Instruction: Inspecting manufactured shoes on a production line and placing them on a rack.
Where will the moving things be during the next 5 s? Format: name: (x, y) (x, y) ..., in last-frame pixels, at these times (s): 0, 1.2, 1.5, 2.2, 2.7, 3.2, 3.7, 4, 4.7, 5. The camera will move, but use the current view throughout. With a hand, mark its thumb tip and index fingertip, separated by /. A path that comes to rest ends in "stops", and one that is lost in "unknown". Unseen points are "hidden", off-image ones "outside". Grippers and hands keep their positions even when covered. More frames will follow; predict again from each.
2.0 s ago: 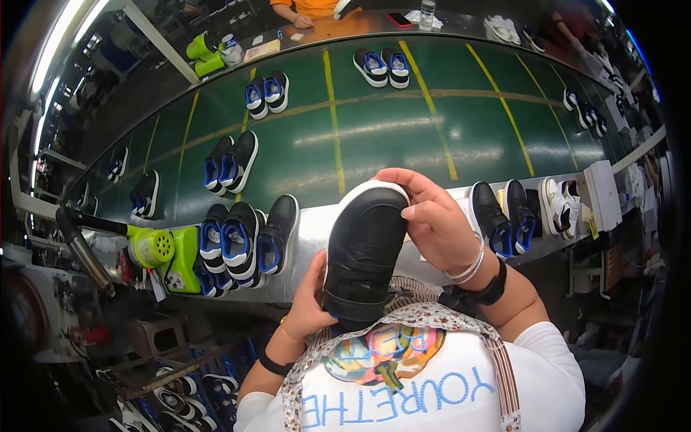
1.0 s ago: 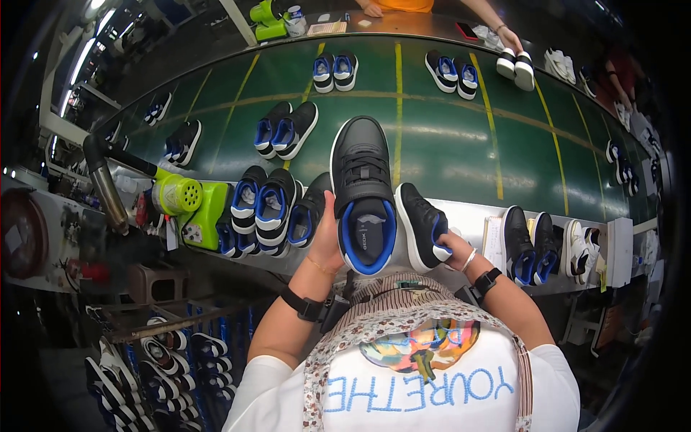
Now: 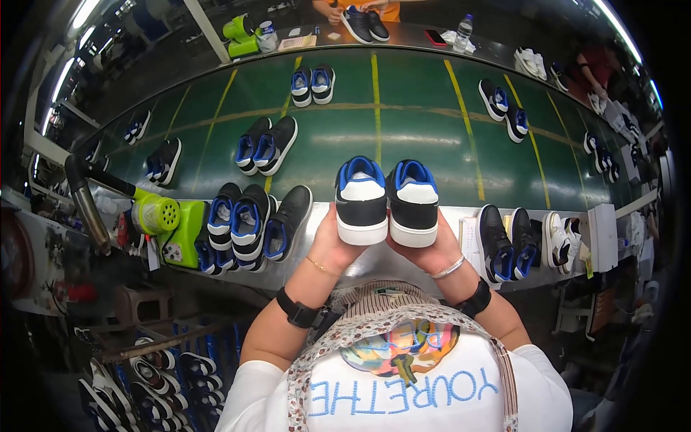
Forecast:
black sneaker with blue lining: (361, 200) (306, 245) (289, 251) stops
black sneaker with blue lining: (412, 202) (407, 228) (409, 228) (405, 233) (370, 240) (379, 253) (390, 257) (391, 255) (399, 250) (405, 236)
black sneaker with blue lining: hidden hidden hidden hidden hidden hidden (244, 233) (244, 233) (235, 227) (180, 199)
pair of black sneakers: (239, 219) (239, 219) (239, 219) (239, 219) (239, 219) (243, 212) (209, 209) (201, 222) stops
left hand: (347, 195)/(367, 187) (286, 252)/(292, 256) (216, 264)/(215, 267) (218, 259)/(216, 249) (214, 255)/(206, 245) (254, 250)/(252, 226) (204, 237)/(204, 215) (199, 263)/(198, 242) (218, 224)/(222, 210) (130, 218)/(154, 180)
right hand: (431, 196)/(405, 189) (417, 220)/(403, 224) (418, 219)/(407, 222) (412, 227)/(403, 227) (381, 231)/(368, 234) (395, 248)/(374, 246) (403, 254)/(386, 252) (404, 252)/(387, 251) (417, 245)/(394, 242) (426, 229)/(402, 226)

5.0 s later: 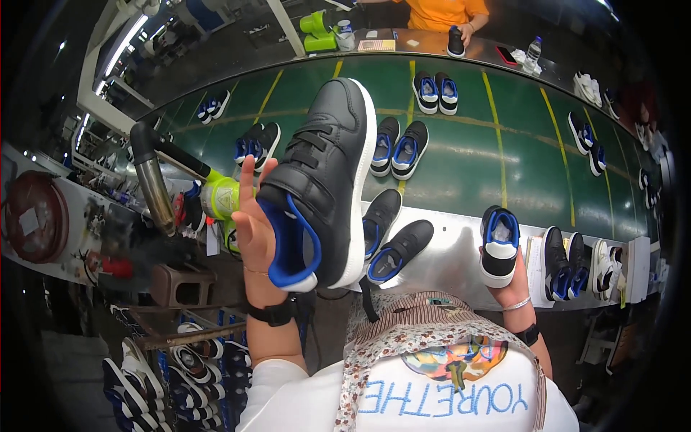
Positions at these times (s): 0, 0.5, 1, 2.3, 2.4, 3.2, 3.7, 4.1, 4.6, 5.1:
black sneaker with blue lining: (499, 246) (504, 229) (504, 213) hidden hidden (464, 246) (536, 196) (514, 198) (497, 201) (505, 201)
black sneaker with blue lining: (321, 186) (433, 215) (459, 208) (488, 224) (482, 226) (431, 197) (441, 190) (454, 193) (457, 196) (460, 196)
left hand: (248, 199)/(274, 160) (411, 199)/(437, 195) (437, 195)/(464, 185) (453, 239)/(477, 219) (455, 244)/(475, 220) (416, 187)/(438, 181) (419, 176)/(446, 172) (436, 182)/(462, 178) stops
right hand: (516, 241)/(497, 237) (520, 226)/(498, 220) (517, 209)/(500, 200) (518, 209)/(479, 214) (519, 207)/(466, 209) (473, 267)/(479, 243) (557, 215)/(538, 199) (528, 190)/(506, 184) (516, 193)/(491, 183) (520, 191)/(500, 185)

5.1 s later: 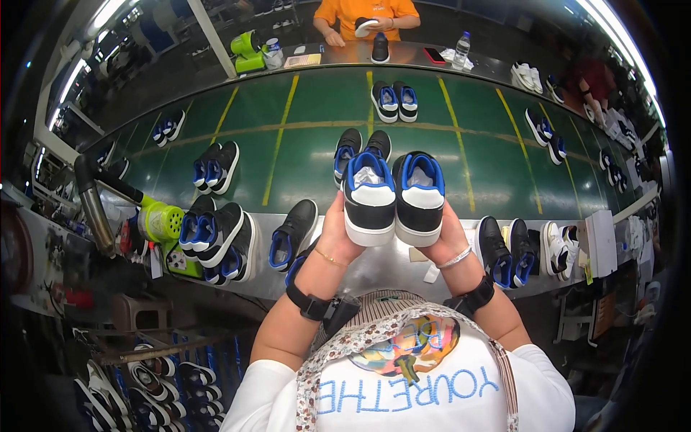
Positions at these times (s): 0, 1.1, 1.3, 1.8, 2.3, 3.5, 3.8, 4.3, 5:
black sneaker with blue lining: (305, 264) (305, 264) (305, 264) (305, 264) (305, 264) (305, 264) (305, 264) (305, 264) (291, 251)
black sneaker with blue lining: (419, 199) (460, 176) (460, 177) (461, 178) (464, 178) (411, 221) (416, 280) stops
black sneaker with blue lining: (368, 199) (326, 173) (326, 174) (326, 173) (324, 172) (333, 202) (332, 209) (372, 218) (385, 211)
black sneaker with blue lining: (293, 234) (293, 234) (293, 234) (293, 234) (293, 234) (293, 234) (293, 234) (293, 234) (263, 238)
left hand: (343, 188)/(372, 179) (315, 193)/(323, 190) (317, 194)/(323, 190) (316, 194)/(327, 192) (321, 193)/(324, 187) (301, 205)/(331, 189) (302, 208)/(339, 201) (338, 232)/(346, 221) (279, 267)/(266, 255)
right hand: (435, 187)/(411, 183) (470, 193)/(462, 193) (469, 194)/(461, 192) (469, 196)/(461, 192) (467, 199)/(465, 192) (434, 215)/(409, 216) (420, 245)/(415, 244) (394, 250)/(395, 200) (402, 250)/(406, 199)

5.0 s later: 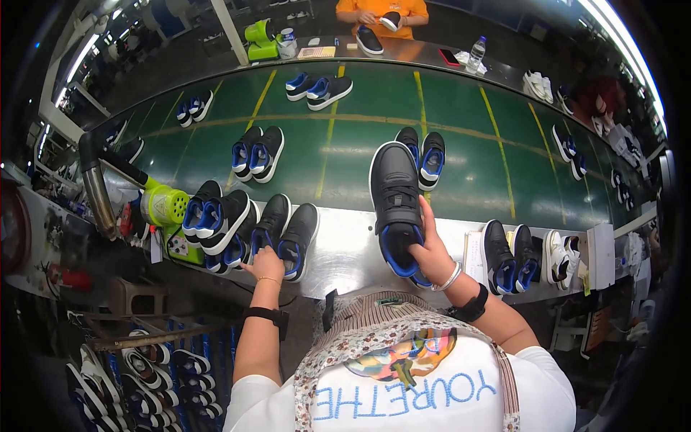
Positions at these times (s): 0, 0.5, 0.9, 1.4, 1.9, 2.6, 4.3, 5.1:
black sneaker with blue lining: (419, 279) (419, 279) (419, 279) (419, 279) hidden hidden (408, 237) (387, 246)
black sneaker with blue lining: (397, 207) (388, 188) (391, 184) (397, 202) (400, 201) (407, 215) (343, 189) (353, 242)
left hand: (283, 257)/(271, 245) (381, 235)/(371, 211) (409, 242)/(417, 222) (378, 209)/(386, 195) (399, 241)/(407, 226) (361, 157)/(384, 156) (312, 185)/(352, 176) (337, 251)/(340, 240)
right hand: (411, 248)/(419, 197) (394, 239)/(417, 183) (386, 228)/(414, 184) (434, 196)/(408, 188) (429, 193)/(385, 202) (439, 202)/(379, 204) (423, 257)/(415, 238) (386, 287)/(376, 276)

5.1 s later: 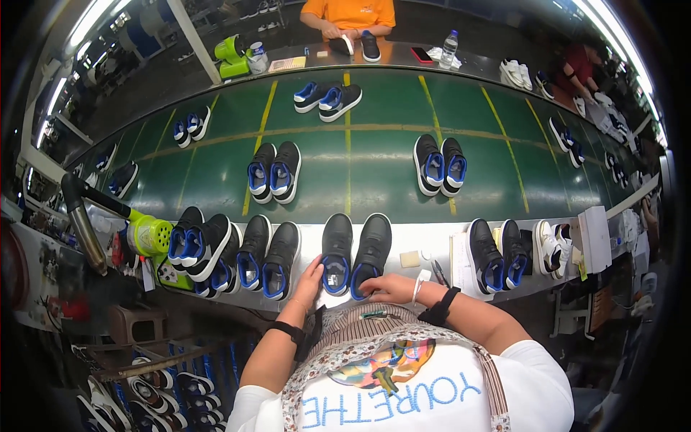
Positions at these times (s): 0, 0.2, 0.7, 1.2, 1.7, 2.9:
black sneaker with blue lining: (337, 254) (334, 258) (336, 270) stops
black sneaker with blue lining: (429, 164) (429, 164) (431, 163) (362, 174) (330, 203) (326, 234)
black sneaker with blue lining: (453, 166) (453, 166) (456, 160) (394, 146) (365, 166) (387, 226)
left hand: (321, 266)/(323, 255) (316, 270)/(318, 264) (300, 264)/(305, 263) (351, 175)/(318, 163) (308, 211)/(301, 179) (311, 230)/(336, 220)
right hand: (373, 299)/(361, 289) (382, 270)/(375, 260) (435, 200)/(440, 184) (401, 236)/(404, 221) (386, 270)/(386, 254) (408, 213)/(375, 210)

